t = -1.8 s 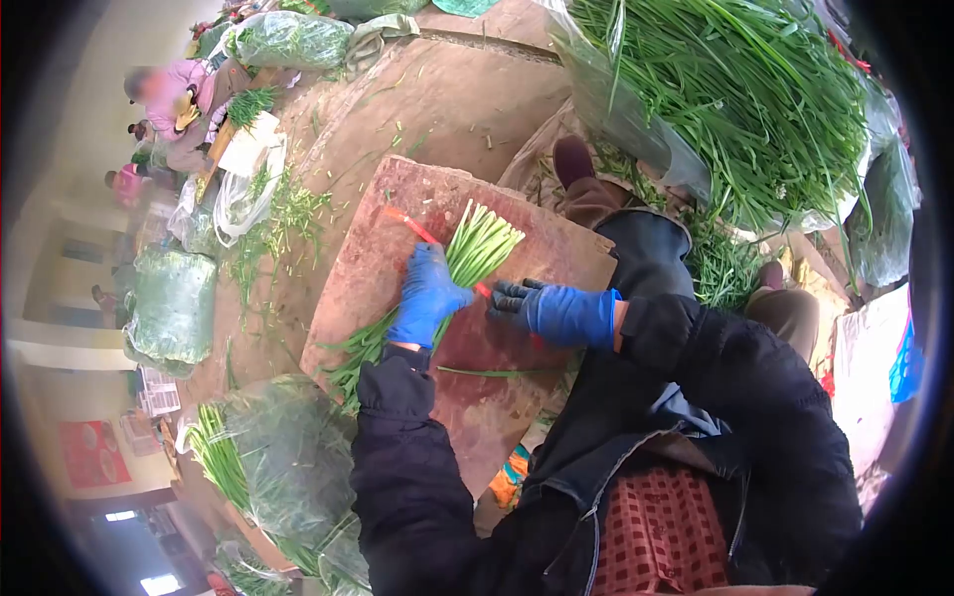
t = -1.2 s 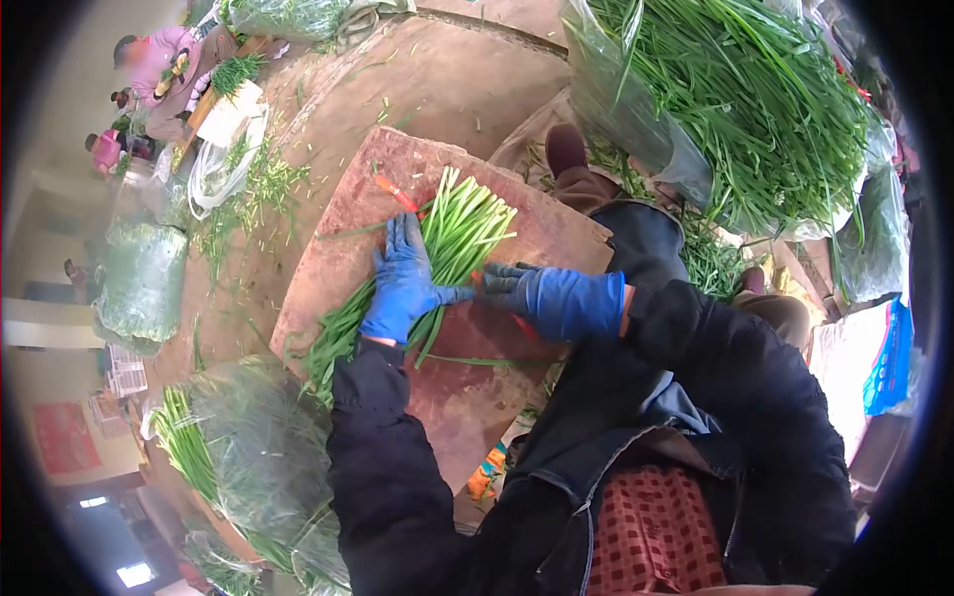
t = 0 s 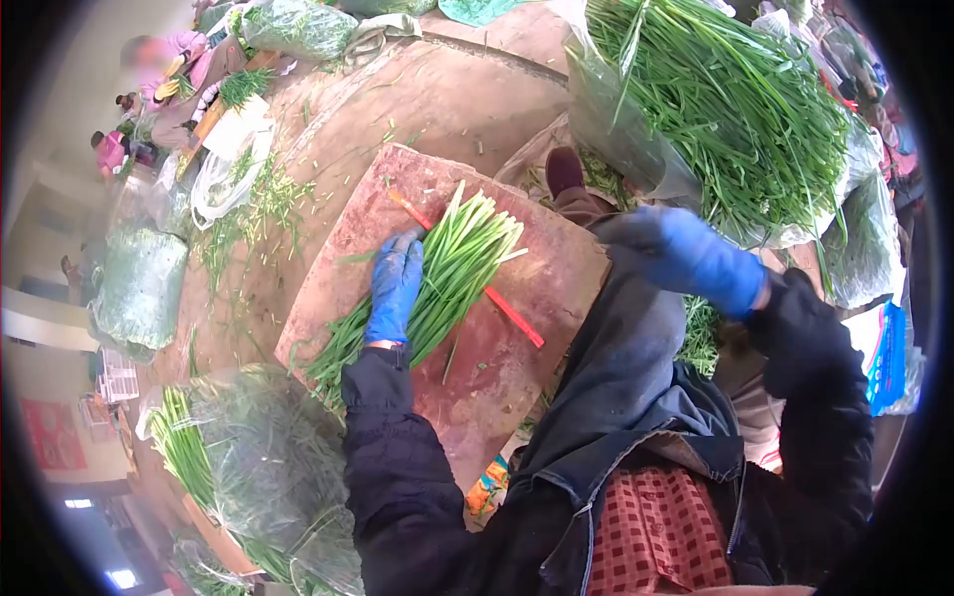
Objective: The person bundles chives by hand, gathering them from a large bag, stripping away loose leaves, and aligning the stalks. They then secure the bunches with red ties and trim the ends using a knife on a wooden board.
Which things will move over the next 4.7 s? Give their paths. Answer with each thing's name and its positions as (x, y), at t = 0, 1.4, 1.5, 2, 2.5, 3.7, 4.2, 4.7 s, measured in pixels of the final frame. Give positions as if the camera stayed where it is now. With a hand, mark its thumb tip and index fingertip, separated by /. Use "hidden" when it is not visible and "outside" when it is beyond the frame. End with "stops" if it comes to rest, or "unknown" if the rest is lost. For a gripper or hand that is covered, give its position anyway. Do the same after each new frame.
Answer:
thick bunch of leafy chives: hidden hidden hidden hidden (733, 33) (685, 21) (730, 11) (732, 91)
left hand: (419, 246)/(418, 232) (418, 247)/(415, 240) (421, 241)/(425, 235) (511, 173)/(500, 150) (753, 136)/(752, 123) (748, 156)/(752, 149) (708, 48)/(698, 31) (686, 44)/(695, 49)
right hand: (622, 254)/(609, 241) (752, 226)/(750, 236) (742, 279)/(743, 277) (826, 246)/(818, 244) (744, 47)/(739, 34) (690, 27)/(686, 19) (712, 8)/outside (715, 14)/outside

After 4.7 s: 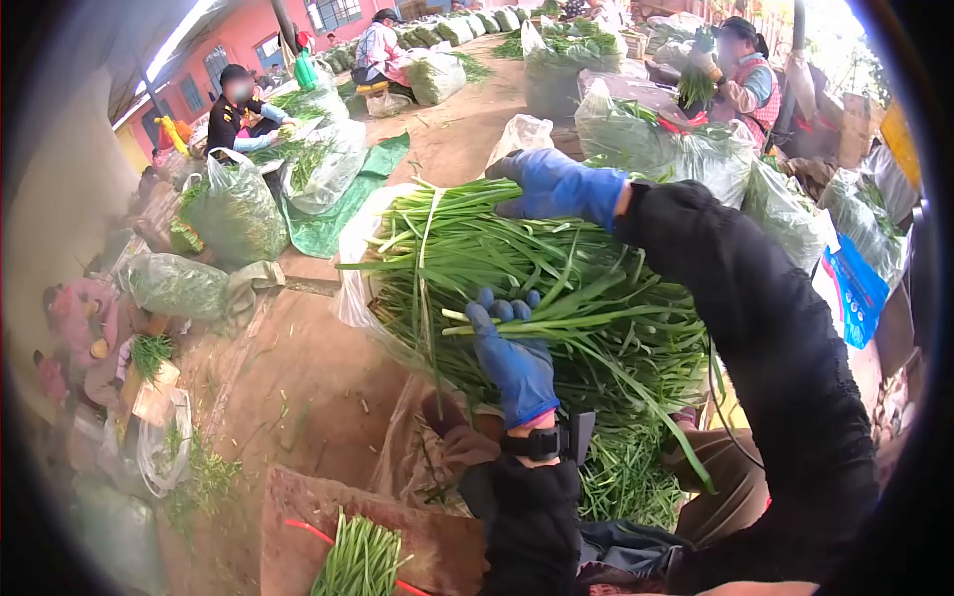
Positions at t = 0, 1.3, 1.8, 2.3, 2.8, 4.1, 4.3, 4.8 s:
thick bunch of leafy chives: (544, 323) (555, 342) (506, 345) (432, 343) (435, 345) (548, 345) (538, 345) (551, 353)
left hand: (467, 304)/(485, 292) (487, 302)/(488, 286) (448, 274)/(450, 263) (440, 247)/(428, 247) (399, 229)/(395, 235) (483, 332)/(489, 320) (483, 338)/(490, 320) (490, 352)/(485, 331)
right hand: (501, 210)/(491, 176) (517, 232)/(516, 211) (532, 239)/(535, 223) (536, 240)/(531, 229) (582, 270)/(576, 242) (530, 330)/(492, 225) (545, 358)/(503, 310) (480, 292)/(447, 237)

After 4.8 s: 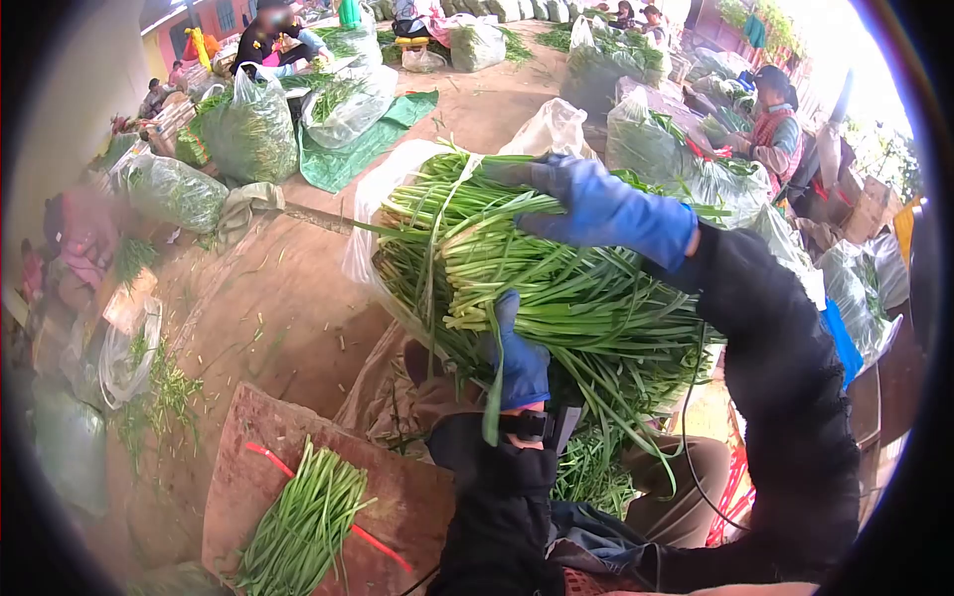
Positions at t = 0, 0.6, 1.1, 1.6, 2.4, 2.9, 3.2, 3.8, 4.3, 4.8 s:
thick bunch of leafy chives: (563, 310) (563, 317) (562, 326) (565, 326) (570, 330) (467, 418) (473, 435) (600, 414) (697, 544) (727, 589)
thin handful of leafy chives: hidden (510, 252) (513, 246) (537, 229) (581, 211) (622, 186) (539, 200) (547, 216) hidden hidden
left hand: (508, 295)/(503, 276) (506, 292)/(515, 276) (510, 311)/(515, 285) (526, 315)/(527, 294) (533, 314)/(526, 293) (346, 438)/(335, 401) (360, 403)/(356, 388) (530, 334)/(547, 306) (687, 526)/(687, 484) (745, 564)/(763, 509)
right hand: (522, 230)/(500, 174) (506, 275)/(484, 242) (513, 268)/(488, 247) (523, 269)/(492, 223) (537, 246)/(515, 188) (527, 92)/(535, 98) (454, 149)/(459, 139) (594, 396)/(559, 288) (666, 571)/(651, 524) (833, 528)/(803, 485)

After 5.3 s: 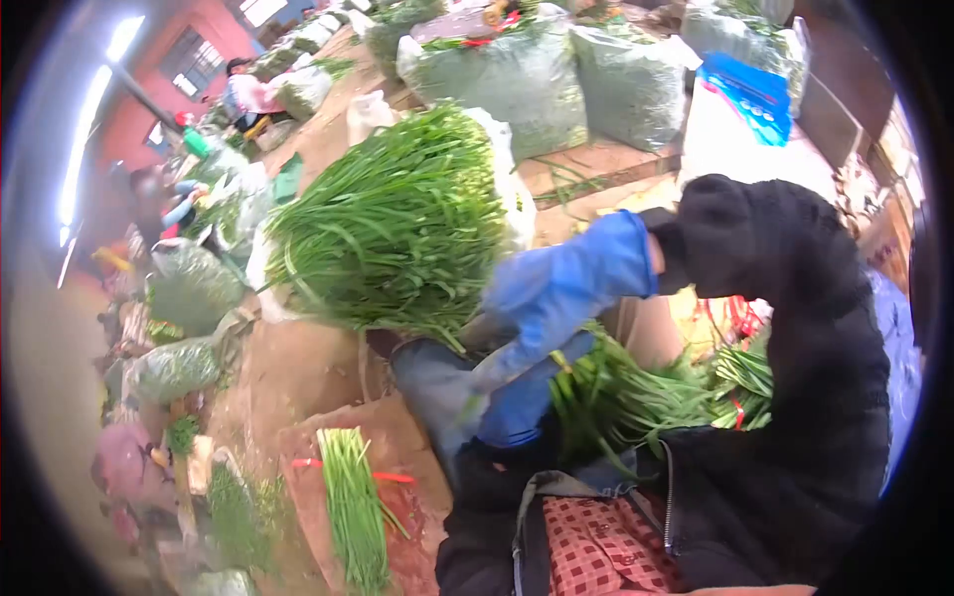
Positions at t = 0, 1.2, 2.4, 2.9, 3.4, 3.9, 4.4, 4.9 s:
thick bunch of leafy chives: (596, 384) (584, 380) (554, 376) (554, 376) (553, 376) (564, 377) (557, 385) (574, 382)
left hand: (563, 348)/(551, 317) (531, 325)/(530, 301) (514, 329)/(500, 294) unknown
right hand: (487, 382)/(492, 345) (496, 318)/(458, 279) (455, 309)/(443, 295) unknown

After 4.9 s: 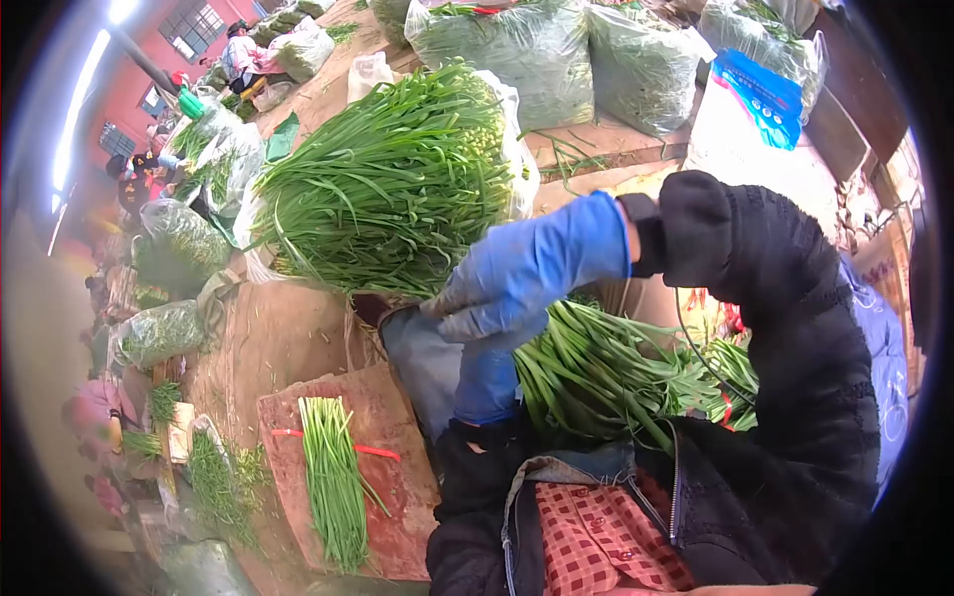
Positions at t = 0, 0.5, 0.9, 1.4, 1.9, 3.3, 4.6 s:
thick bunch of leafy chives: (578, 361) (579, 363) (558, 352) (518, 301) (484, 302) (459, 317) (425, 370)
left hand: (531, 327)/(528, 289) (553, 321)/(549, 280) (508, 299)/(497, 262) (421, 246)/(426, 205) (519, 343)/(496, 308) (455, 295)/(429, 272) (323, 391)/(322, 368)
right hand: (449, 325)/(443, 303) (457, 314)/(475, 294) (481, 295)/(459, 261) (502, 346)/(457, 289) (477, 254)/(439, 222) (519, 363)/(501, 349) (532, 278)/(496, 283)

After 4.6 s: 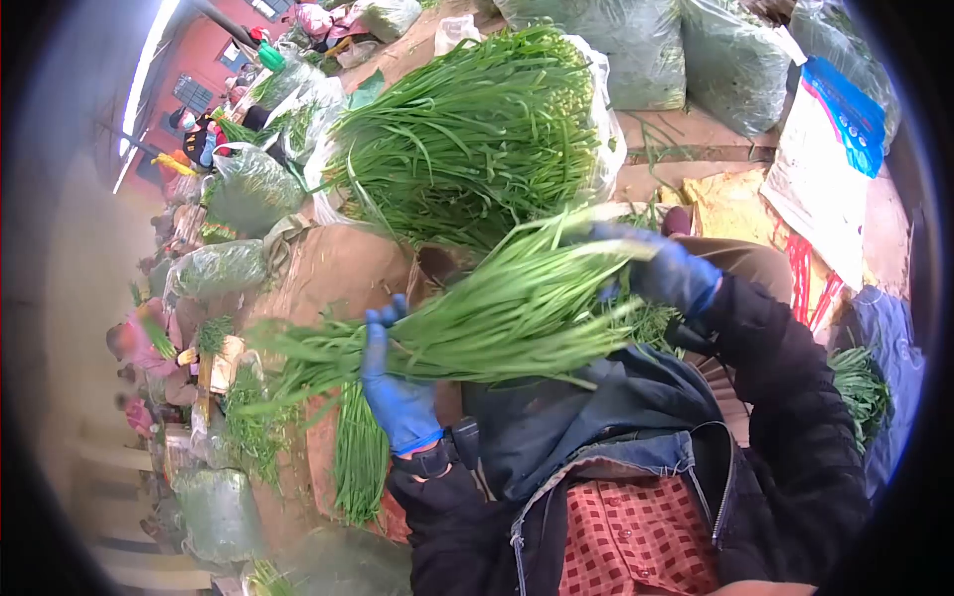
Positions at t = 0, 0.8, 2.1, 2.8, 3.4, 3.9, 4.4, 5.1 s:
thick bunch of leafy chives: (477, 328) (442, 359) (454, 378) (452, 385) (448, 388) (471, 377) (465, 381) (448, 370)
left hand: (364, 332)/(368, 309) (331, 389)/(350, 395) (327, 396)/(346, 413) (330, 396)/(347, 415) (331, 397)/(348, 417) (350, 365)/(364, 390) (351, 370)/(365, 391) (345, 383)/(363, 383)
right hand: (607, 247)/(569, 248) (634, 274)/(629, 269) (512, 313)/(507, 251) (525, 320)/(503, 287) (598, 297)/(602, 276) (545, 241)/(537, 250) (549, 265)/(538, 278) (554, 312)/(555, 338)

